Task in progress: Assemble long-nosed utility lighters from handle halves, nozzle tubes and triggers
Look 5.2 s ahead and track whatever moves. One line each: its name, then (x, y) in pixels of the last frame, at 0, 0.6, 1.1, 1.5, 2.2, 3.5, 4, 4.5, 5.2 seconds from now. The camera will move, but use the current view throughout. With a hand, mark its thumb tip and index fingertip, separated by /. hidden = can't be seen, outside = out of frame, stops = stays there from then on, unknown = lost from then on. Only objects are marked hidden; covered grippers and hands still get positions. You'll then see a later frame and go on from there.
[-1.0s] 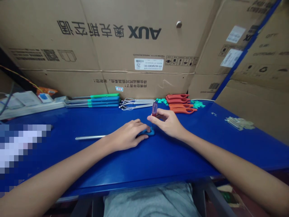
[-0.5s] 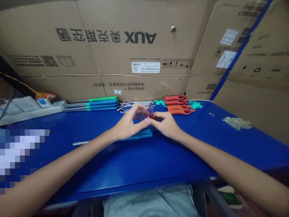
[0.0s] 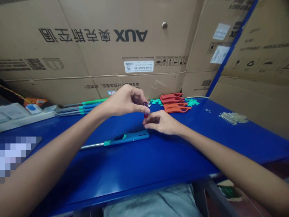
blue long-nosed lighter: (118, 140) (118, 140) (118, 140) (118, 140) (118, 140) (118, 140) (118, 140) (119, 162) (118, 138)
small screwdriver with red-purple handle: (146, 115) (144, 117) (147, 118) (145, 117) (146, 118) (146, 117) (148, 119) (154, 113) (146, 113)
left hand: (151, 113)/(146, 108) (151, 108)/(146, 105) (152, 108)/(153, 106) (149, 106)/(148, 106) (155, 107)/(146, 107) (151, 106)/(147, 105) (152, 113)/(161, 104) (147, 144)/(139, 129) (140, 137)/(143, 130)
right hand: (144, 128)/(143, 127) (141, 129)/(146, 128) (140, 129)/(148, 127) (140, 130)/(148, 127) (142, 128)/(148, 128) (142, 129)/(148, 129) (142, 131)/(147, 125) (143, 121)/(147, 107) (140, 116)/(148, 114)

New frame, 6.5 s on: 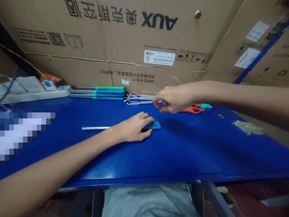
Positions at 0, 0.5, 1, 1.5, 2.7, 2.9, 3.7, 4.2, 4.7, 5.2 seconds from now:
right hand: (165, 112)/(160, 110) (165, 115)/(153, 110) (161, 111)/(154, 109) (161, 112)/(156, 107) (160, 112)/(155, 107) (160, 112)/(154, 107) (163, 110)/(157, 108) (160, 110)/(153, 103) (165, 111)/(154, 105) (170, 109)/(161, 109)

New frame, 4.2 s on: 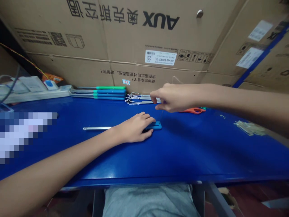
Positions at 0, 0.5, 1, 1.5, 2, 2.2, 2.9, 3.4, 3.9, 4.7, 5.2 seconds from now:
blue long-nosed lighter: (131, 127) (131, 126) (131, 127) (131, 126) (131, 126) (131, 127) (124, 119) (125, 116) (126, 109) (127, 95) (103, 82)
small screwdriver with red-purple handle: (163, 106) (164, 107) (166, 106) (164, 107) (164, 107) (164, 106) (164, 116) stops
left hand: (152, 130)/(155, 124) (152, 130)/(155, 124) (153, 130)/(155, 124) (153, 130)/(155, 124) (153, 130)/(154, 125) (153, 130)/(155, 125) (143, 123)/(139, 117) (130, 119)/(127, 120) (126, 108)/(124, 113) (127, 100)/(127, 99) (103, 84)/(108, 85)
right hand: (161, 110)/(154, 104) (166, 111)/(155, 105) (171, 109)/(162, 109) (163, 112)/(168, 111) (160, 112)/(172, 112) (161, 109)/(174, 110) (165, 118)/(164, 117) (164, 120)/(163, 120) stops

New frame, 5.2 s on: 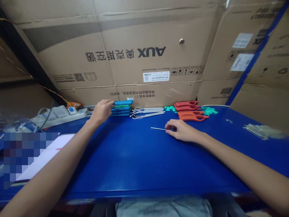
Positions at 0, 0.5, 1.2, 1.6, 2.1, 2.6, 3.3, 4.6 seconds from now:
small screwdriver with red-purple handle: (166, 129) (167, 128) (166, 129) (166, 129) (166, 128) (176, 116) (186, 114) (155, 110)
red slotted handle half: (192, 118) (192, 118) (192, 118) (192, 118) (192, 118) (194, 116) (155, 123) (152, 128)
left hand: (111, 105)/(115, 104) (110, 110)/(114, 108) (113, 108)/(115, 107) (118, 110)/(115, 106) (116, 110)/(114, 105) (138, 122)/(140, 119) (147, 135)/(148, 120) (147, 131)/(144, 129)
right hand: (166, 130)/(166, 131) (166, 130)/(166, 131) (166, 131)/(166, 131) (166, 131)/(166, 131) (166, 130)/(165, 129) (177, 116)/(174, 118) (182, 118)/(182, 121) (153, 117)/(155, 120)

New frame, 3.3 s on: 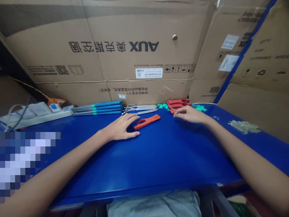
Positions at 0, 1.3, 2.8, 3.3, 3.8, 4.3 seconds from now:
small screwdriver with red-purple handle: (178, 112) (147, 108) (159, 124) (158, 128) (157, 129) (157, 126)
red slotted handle half: (148, 121) (144, 126) (149, 139) (148, 136) (148, 135) (148, 132)
red plain handle half: (148, 123) (145, 128) (146, 124) (146, 127) (147, 128) (146, 125)
left hand: (139, 134)/(140, 118) (139, 129)/(137, 127) (139, 136)/(138, 129) stops
right hand: (174, 115)/(174, 119) (146, 115)/(148, 118) (160, 126)/(158, 128) (156, 133)/(158, 133) (156, 130)/(158, 133) (158, 127)/(160, 128)

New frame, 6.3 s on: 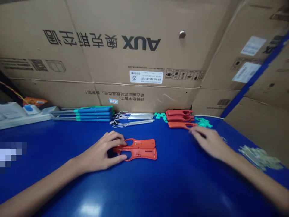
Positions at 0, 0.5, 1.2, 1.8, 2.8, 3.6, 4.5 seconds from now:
small screwdriver with red-purple handle: (193, 131) (179, 134) (158, 130) (162, 135) (164, 136) stops
red slotted handle half: (139, 155) (139, 155) (139, 150) (140, 148) (138, 147) (138, 147) (140, 147)
red plain handle half: (139, 145) (138, 144) (138, 141) stops
metal nozzle tube with wires: (138, 123) (138, 123) (138, 123) (138, 123) (135, 125) (135, 128) (134, 129)
small green plastic trigger piece: hidden hidden hidden hidden hidden (201, 124) (158, 134)
left hand: (125, 156)/(126, 147) (122, 155)/(127, 143) (125, 151)/(128, 143) (124, 142)/(127, 137) (114, 129)/(114, 131) (116, 135)/(116, 136) (130, 154)/(132, 150)
right hand: (193, 131)/(188, 134) (182, 146)/(176, 146) (158, 134)/(158, 136) (157, 134)/(162, 132) (156, 139)/(160, 137) (201, 127)/(199, 127) (162, 132)/(160, 134)

